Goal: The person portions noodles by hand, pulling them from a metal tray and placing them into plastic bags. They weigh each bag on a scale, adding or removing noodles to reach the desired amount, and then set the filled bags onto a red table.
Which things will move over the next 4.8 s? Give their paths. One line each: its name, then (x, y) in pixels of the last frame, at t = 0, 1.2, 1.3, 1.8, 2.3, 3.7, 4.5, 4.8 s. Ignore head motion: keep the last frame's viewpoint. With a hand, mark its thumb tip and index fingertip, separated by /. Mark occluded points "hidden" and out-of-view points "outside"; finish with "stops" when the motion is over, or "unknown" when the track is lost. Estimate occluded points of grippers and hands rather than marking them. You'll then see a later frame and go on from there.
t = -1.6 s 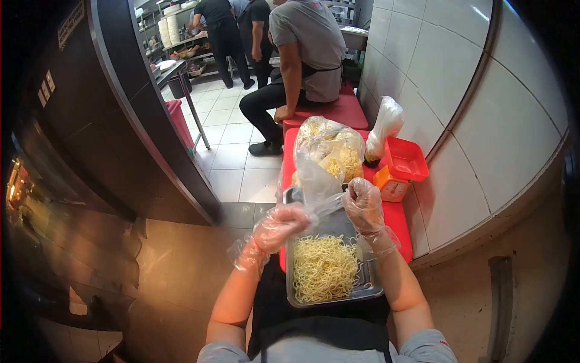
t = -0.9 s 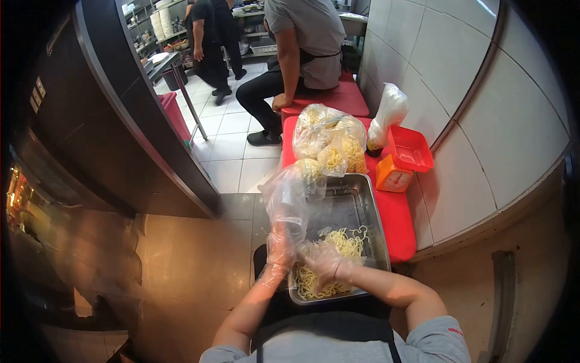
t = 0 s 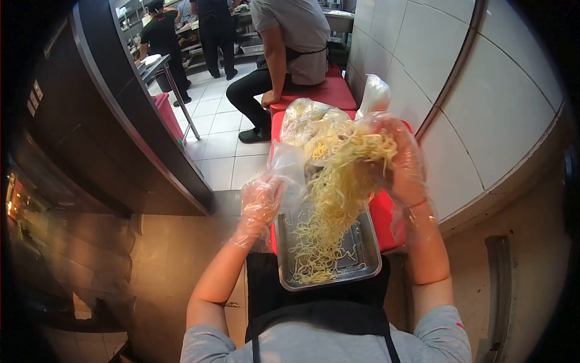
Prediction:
small clear plastic portion bag: (288, 174) (284, 169) (287, 172) (310, 179) (308, 206) (312, 207) (309, 206) (306, 201)
loose yellow noodles: (343, 186) (318, 232) (314, 232) (332, 226) (328, 221) (321, 246) stops
left hand: (282, 186)/(281, 183) (271, 185)/(279, 163) (277, 183)/(284, 165) (316, 194)/(321, 179) (332, 209)/(329, 193) (316, 213)/(321, 193) (311, 202)/(306, 193) (294, 191)/(294, 182)
right hand: (359, 157)/(372, 122) (320, 211)/(323, 191) (318, 220)/(319, 200) (342, 200)/(332, 199) (338, 195)/(326, 191) (316, 207)/(318, 187) (324, 208)/(331, 187) (313, 186)/(317, 179)

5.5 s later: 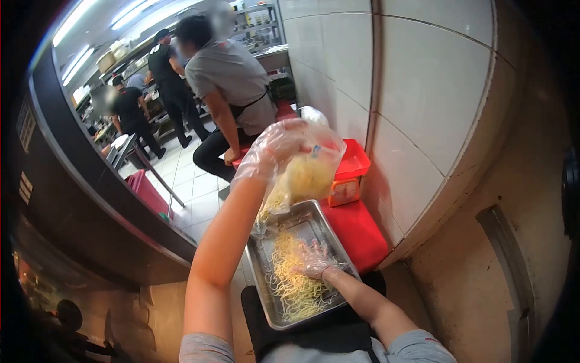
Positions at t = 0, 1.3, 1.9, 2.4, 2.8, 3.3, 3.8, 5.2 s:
small clear plastic portion bag: (311, 170) (347, 155) (276, 215) (280, 248) (277, 254) (277, 254) (273, 256) (280, 224)
loose yellow noodles: (295, 275) (299, 271) (304, 274) (295, 289) (302, 280) stops
left hand: (306, 147)/(310, 129) (348, 160)/(345, 144) (269, 212)/(275, 188) (274, 257)/(278, 238) (269, 260)/(266, 233) (263, 260)/(263, 235) (274, 255)/(269, 246) (279, 220)/(281, 193)
right hand: (292, 270)/(295, 248) (304, 284)/(298, 256) (306, 242)/(300, 237) (263, 227)/(269, 225) (271, 243)/(269, 233) (286, 254)/(281, 226) (263, 249)/(256, 231) (303, 280)/(305, 251)

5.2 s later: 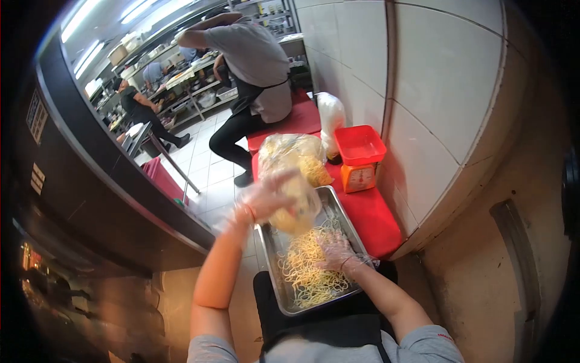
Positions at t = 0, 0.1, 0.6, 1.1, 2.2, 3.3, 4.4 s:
small clear plastic portion bag: (295, 207) (302, 178) (362, 135) (358, 146) stops
left hand: (294, 202)/(296, 175) (307, 159)/(309, 134) (363, 138)/(361, 118) (342, 189)/(335, 168) (75, 262)/(95, 258) unknown
right hand: (316, 266)/(319, 237) (316, 265)/(318, 237) (317, 264)/(318, 237) (319, 262)/(320, 235) (329, 249)/(328, 240) (326, 251)/(326, 241) (352, 159)/(351, 150)

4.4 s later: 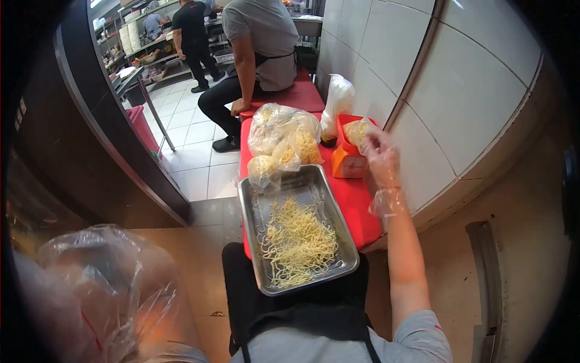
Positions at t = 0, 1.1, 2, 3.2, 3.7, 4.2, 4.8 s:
small clear plastic portion bag: (359, 132) (359, 132) (359, 132) (361, 135) (362, 135) (368, 119) (351, 170)
right hand: (363, 143)/(364, 135) (312, 188)/(305, 183) (402, 98)/(398, 94) (373, 130)/(373, 128) (377, 129)/(378, 123) (380, 102)/(384, 102) (366, 146)/(363, 145)

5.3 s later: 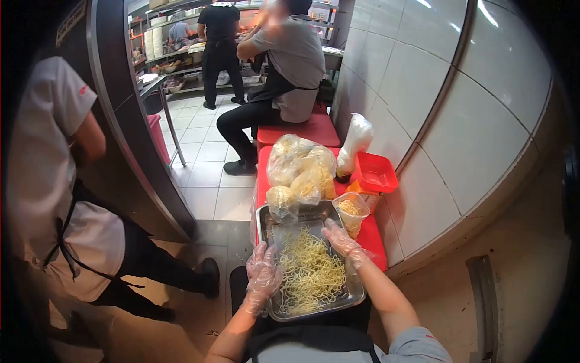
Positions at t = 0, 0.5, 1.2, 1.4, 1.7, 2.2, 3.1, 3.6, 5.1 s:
loose yellow noodles: (310, 272) (306, 283) (309, 293) (307, 294) stops
left hand: (278, 266)/(276, 249) (266, 265)/(266, 242) (268, 261)/(265, 238) (268, 260)/(267, 239) (267, 261)/(267, 240) (264, 224)/(261, 202) (311, 167)/(309, 163) (316, 162)/(312, 163) (306, 242)/(301, 229)
right hand: (323, 231)/(326, 219) (314, 227)/(313, 220) (303, 274)/(297, 273) (313, 260)/(312, 257) (313, 247)/(305, 243) (310, 224)/(307, 224) (306, 222)/(309, 223) (305, 220)/(306, 220) (328, 230)/(314, 228)

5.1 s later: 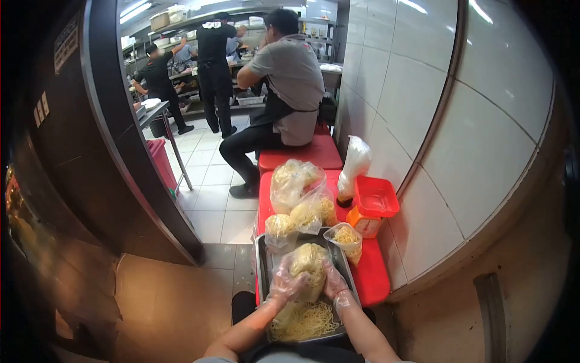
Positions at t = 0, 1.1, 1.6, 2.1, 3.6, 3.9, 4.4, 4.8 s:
clear plastic noodle package: (308, 270) (302, 268) (311, 273) (306, 275) (306, 269) (303, 263) (301, 261) (301, 176)
compact block of yellow noodles: (308, 270) (302, 269) (312, 274) (306, 278) stops
left hand: (301, 273)/(297, 259) (312, 274)/(314, 270) (296, 296)/(296, 290) (297, 250)/(295, 244) (289, 253)/(289, 250) (292, 235)/(294, 234) (309, 257)/(302, 229) (285, 267)/(284, 255)
right hand: (325, 259)/(313, 256) (314, 261)/(318, 261) (326, 254)/(331, 257) (320, 264)/(321, 266) (329, 267)/(326, 250) (330, 256)/(325, 251) (304, 264)/(299, 239) (309, 175)/(306, 164)

